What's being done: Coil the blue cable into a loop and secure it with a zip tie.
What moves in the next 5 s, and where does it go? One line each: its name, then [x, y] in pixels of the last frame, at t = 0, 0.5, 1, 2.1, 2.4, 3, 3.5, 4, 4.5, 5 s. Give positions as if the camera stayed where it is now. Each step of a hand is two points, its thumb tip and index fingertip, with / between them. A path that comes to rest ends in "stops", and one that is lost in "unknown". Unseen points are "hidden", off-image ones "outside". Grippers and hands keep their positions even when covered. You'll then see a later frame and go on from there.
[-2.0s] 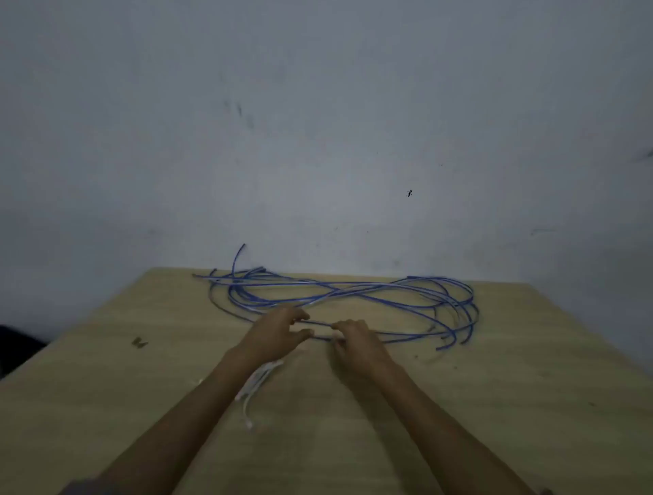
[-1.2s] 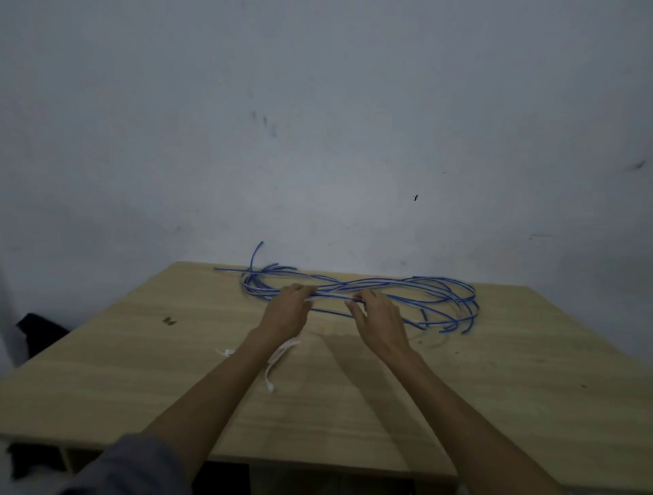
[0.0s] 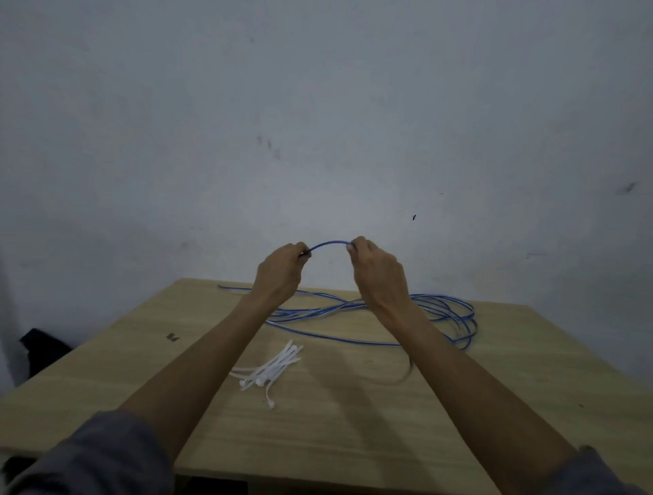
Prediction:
blue cable: [331, 242] [350, 210] [342, 229] [343, 251] [348, 258] [350, 283] [346, 273] [347, 285] [338, 272] [309, 235]
left hand: [303, 252]/[305, 254] [280, 249]/[285, 262] [288, 250]/[291, 254] [319, 265]/[322, 273] [347, 304]/[348, 309] [327, 281]/[331, 291] [317, 284]/[318, 283] [322, 283]/[338, 289] [319, 256]/[336, 256] [290, 210]/[301, 224]
right hand: [352, 245]/[359, 253] [414, 233]/[414, 247] [357, 274]/[359, 286] [355, 298]/[352, 298] [350, 304]/[352, 302] [411, 245]/[403, 267] [408, 266]/[402, 271] [410, 260]/[404, 265] [387, 286]/[382, 291] [345, 289]/[345, 296]

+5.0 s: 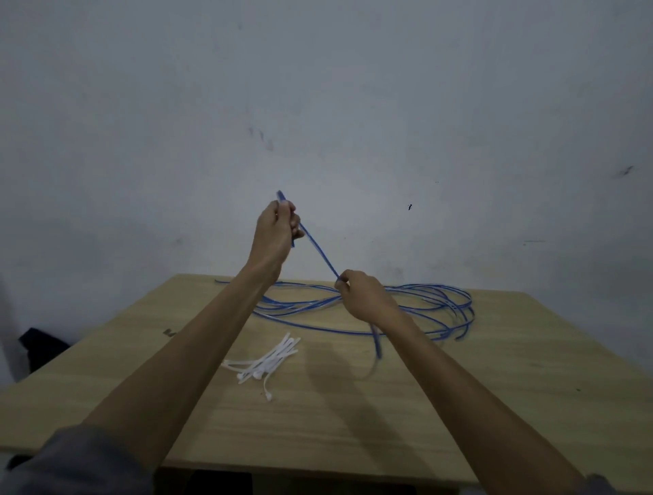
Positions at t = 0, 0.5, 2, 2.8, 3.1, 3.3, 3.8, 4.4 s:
blue cable: [302, 227] [305, 234] [325, 259] [314, 238] [312, 237] [311, 261] [323, 263] [319, 292]
left hand: [281, 202]/[294, 216] [321, 243]/[319, 261] [314, 234]/[318, 243] [291, 218]/[280, 226] [292, 214]/[291, 219] [305, 231]/[308, 238] [317, 238]/[331, 248] [322, 260]/[322, 274]
right hand: [340, 280]/[340, 287] [321, 271]/[329, 269] [340, 253]/[336, 255] [366, 254]/[363, 241] [327, 301]/[320, 282] [312, 287]/[317, 288] [312, 290]/[326, 308] [342, 261]/[346, 259]

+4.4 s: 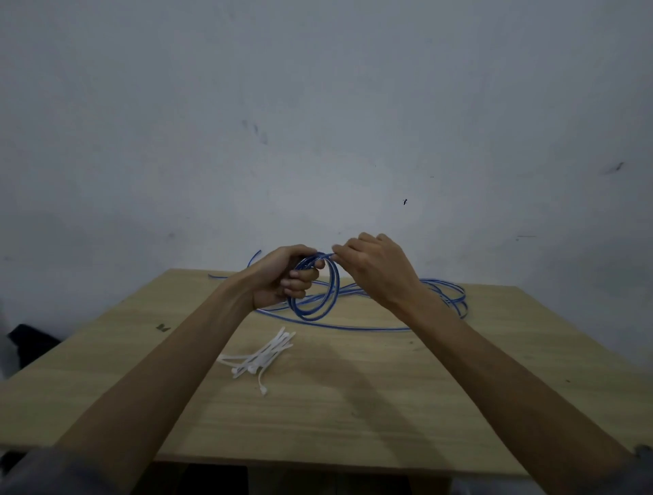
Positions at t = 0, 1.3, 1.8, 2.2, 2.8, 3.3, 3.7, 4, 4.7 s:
blue cable: [314, 286] [273, 325] [241, 334] [227, 324] [239, 303] [267, 301] [284, 318] [290, 324] [296, 349]
white zip tie: hidden hidden hidden [256, 359] [291, 257] [279, 297] [279, 300] [286, 290] [306, 307]
left hand: [317, 254]/[317, 268] [277, 284]/[265, 314] [240, 295]/[226, 321] [227, 284]/[212, 311] [223, 268]/[223, 301] [246, 269]/[255, 300] [269, 284]/[274, 305] [283, 285]/[291, 292] [298, 307]/[310, 300]
right hand: [337, 255]/[342, 254] [282, 299]/[281, 306] [282, 344]/[279, 339] [252, 357]/[252, 358] [290, 256]/[282, 266] [288, 284]/[278, 295] [295, 300]/[294, 300] [299, 294]/[296, 298] [305, 296]/[304, 298]

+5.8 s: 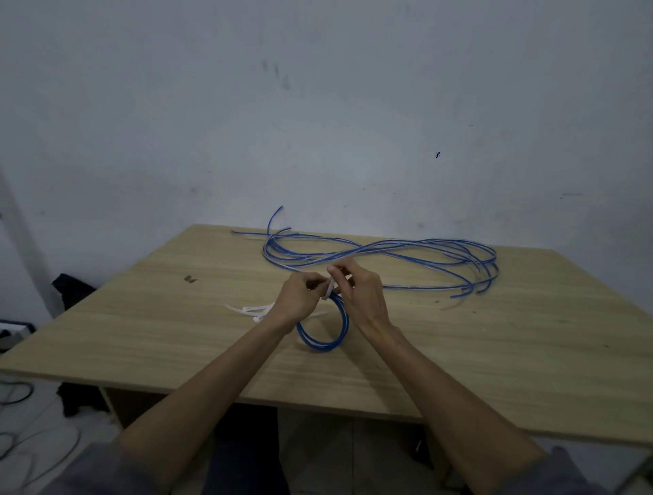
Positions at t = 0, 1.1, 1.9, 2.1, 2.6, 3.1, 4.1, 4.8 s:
blue cable: [322, 322] [322, 311] [324, 311] [320, 309] [317, 313] [326, 315] [320, 314] [323, 320]
white zip tie: [331, 288] [330, 273] [335, 278] [331, 278] [334, 271] [340, 263] [311, 263] [329, 269]
left hand: [327, 281]/[333, 285] [325, 268]/[325, 280] [325, 270]/[328, 280] [322, 266]/[328, 274] [335, 266]/[341, 263] [332, 272]/[335, 280] [310, 275]/[317, 286] [324, 289]/[328, 281]
right hand: [332, 267]/[330, 270] [342, 256]/[345, 264] [344, 254]/[346, 264] [341, 262]/[338, 267] [339, 260]/[332, 262] [344, 247]/[341, 255] [332, 279]/[323, 280] [332, 291]/[325, 286]

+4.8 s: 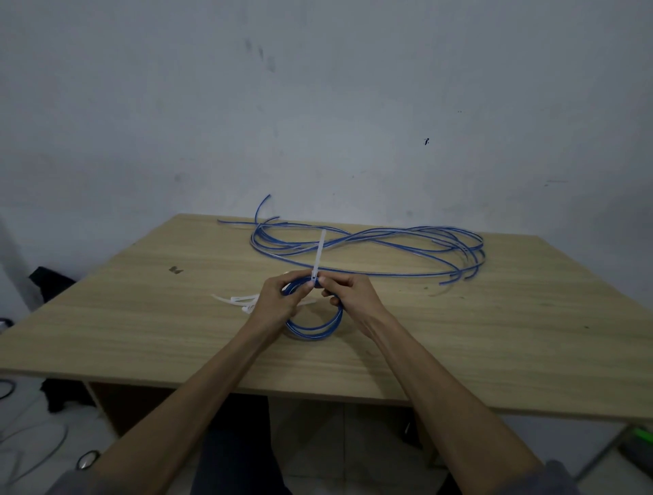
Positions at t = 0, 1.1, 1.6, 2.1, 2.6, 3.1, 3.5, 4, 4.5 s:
blue cable: [313, 309] [295, 296] [256, 278] [207, 276] [98, 304] [83, 313] [89, 312] stops
blue cable: [367, 274] [367, 274] [367, 274] [367, 274] [367, 274] [367, 274] [367, 274] [332, 277] [336, 243]
white zip tie: [318, 257] [284, 242] [241, 236] [189, 235] [69, 276] [57, 292] [48, 305] stops
left hand: [314, 278]/[318, 270] [287, 257]/[293, 265] [241, 239]/[248, 246] [176, 249]/[191, 266] [62, 291]/[68, 299] [72, 288]/[64, 293] [213, 265]/[212, 265] [313, 267]/[313, 263] [326, 236]/[323, 232]
right hand: [322, 280]/[315, 275] [301, 263]/[298, 264] [278, 282]/[275, 278] [224, 267]/[232, 280] [124, 293]/[126, 291] [107, 293]/[117, 294] [226, 265]/[232, 273] [351, 271]/[345, 267] [350, 229]/[352, 228]

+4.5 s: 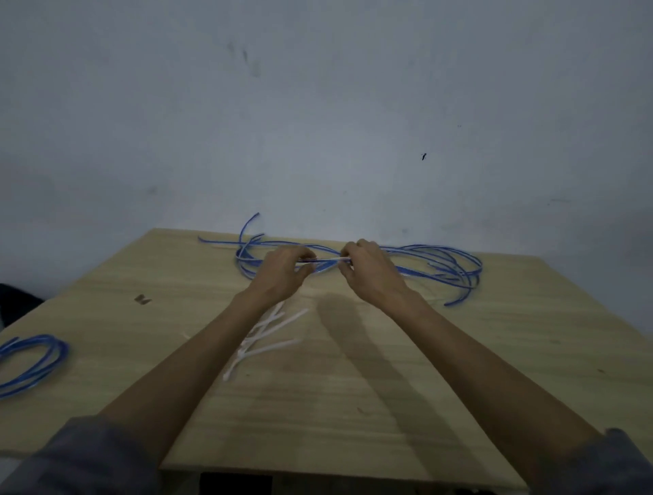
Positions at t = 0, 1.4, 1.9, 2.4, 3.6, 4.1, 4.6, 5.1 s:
blue cable: [326, 260] [378, 141] [395, 155] [385, 210] [316, 206] [335, 245] [307, 216] [302, 197]
left hand: [314, 264]/[312, 258] [307, 206]/[308, 208] [347, 232]/[358, 212] [371, 246]/[379, 258] [303, 166]/[301, 172] [343, 283]/[324, 306] [336, 240]/[329, 268] [309, 197]/[336, 213]
right hand: [342, 257]/[343, 255] [454, 139]/[446, 163] [469, 170]/[440, 179] [419, 209]/[403, 222] [352, 284]/[356, 310] [362, 248]/[371, 253] [347, 190]/[354, 215] [326, 206]/[331, 214]

